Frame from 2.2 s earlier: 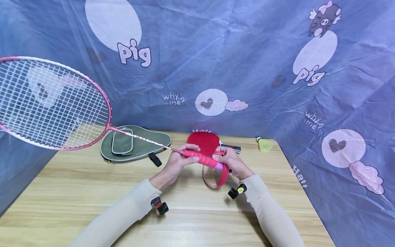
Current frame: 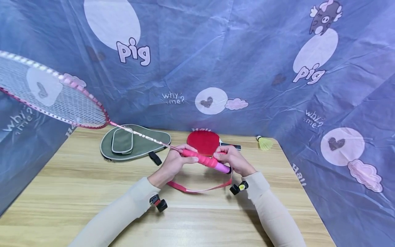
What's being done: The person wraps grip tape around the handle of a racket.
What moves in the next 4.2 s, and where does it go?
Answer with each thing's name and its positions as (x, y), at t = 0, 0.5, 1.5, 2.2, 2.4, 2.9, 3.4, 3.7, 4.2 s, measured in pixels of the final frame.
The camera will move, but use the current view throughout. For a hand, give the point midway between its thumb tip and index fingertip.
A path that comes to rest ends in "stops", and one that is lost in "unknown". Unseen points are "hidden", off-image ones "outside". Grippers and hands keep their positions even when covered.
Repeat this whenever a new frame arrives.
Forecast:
pink and white badminton racket: (109, 121) (109, 122) (108, 124) (111, 119) (112, 119) (106, 128) (106, 130) (108, 123) (112, 126)
right hand: (218, 159) (219, 160) (219, 160) (224, 162) (225, 162) (223, 160) (223, 157) (225, 153) (226, 156)

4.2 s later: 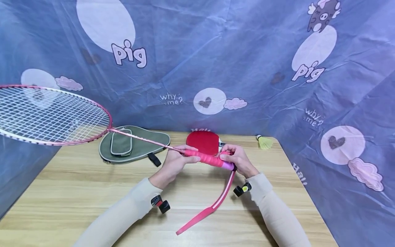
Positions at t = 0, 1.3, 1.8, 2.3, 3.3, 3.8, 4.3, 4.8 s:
pink and white badminton racket: (110, 129) (108, 132) (106, 138) (109, 136) (110, 135) (111, 135) (111, 135) (105, 137)

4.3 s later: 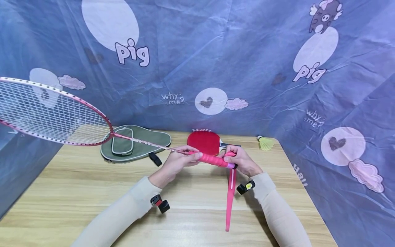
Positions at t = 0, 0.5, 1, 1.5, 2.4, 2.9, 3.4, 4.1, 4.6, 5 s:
pink and white badminton racket: (112, 134) (107, 136) (110, 137) (110, 137) (113, 141) (112, 140) (113, 141) (113, 140) (110, 142) (112, 139)

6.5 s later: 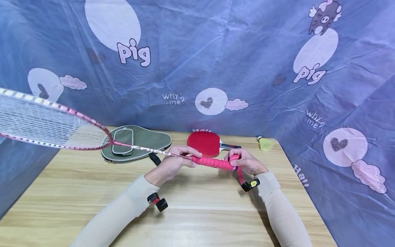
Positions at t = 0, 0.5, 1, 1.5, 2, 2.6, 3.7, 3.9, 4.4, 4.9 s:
pink and white badminton racket: (112, 142) (116, 129) (113, 128) (111, 134) (109, 140) (109, 141) (109, 154) (110, 153) (111, 149) (111, 150)
pink grip tape: (217, 163) (216, 158) stops
left hand: (202, 161) (200, 152) (199, 149) (202, 152) (203, 155) stops
right hand: (235, 165) (235, 162) (232, 160) (236, 159) (237, 160) (238, 160) (238, 157) stops

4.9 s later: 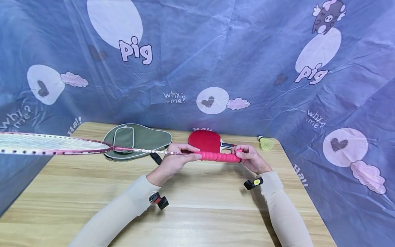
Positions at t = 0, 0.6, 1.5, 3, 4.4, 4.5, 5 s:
pink and white badminton racket: (112, 148) (111, 147) (112, 145) (112, 146) (112, 158) stops

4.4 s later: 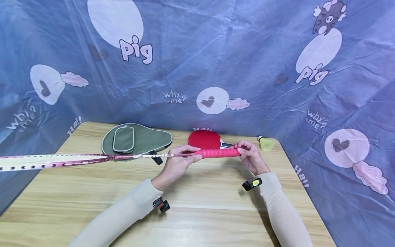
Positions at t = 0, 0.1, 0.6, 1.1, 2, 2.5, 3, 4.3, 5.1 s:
pink and white badminton racket: (112, 157) (112, 157) (112, 155) (113, 150) (117, 139) (114, 144) (114, 143) (114, 172) (121, 182)
pink grip tape: (217, 153) (217, 153) (216, 152) (216, 152) (216, 155) (216, 155) (216, 155) (214, 169) (213, 178)
left hand: (204, 154) (204, 154) (203, 152) (201, 152) (201, 151) (198, 151) (196, 151) (189, 171) (166, 182)
right hand: (243, 150) (242, 149) (239, 149) (239, 151) (238, 154) (239, 153) (239, 154) (240, 168) (240, 176)

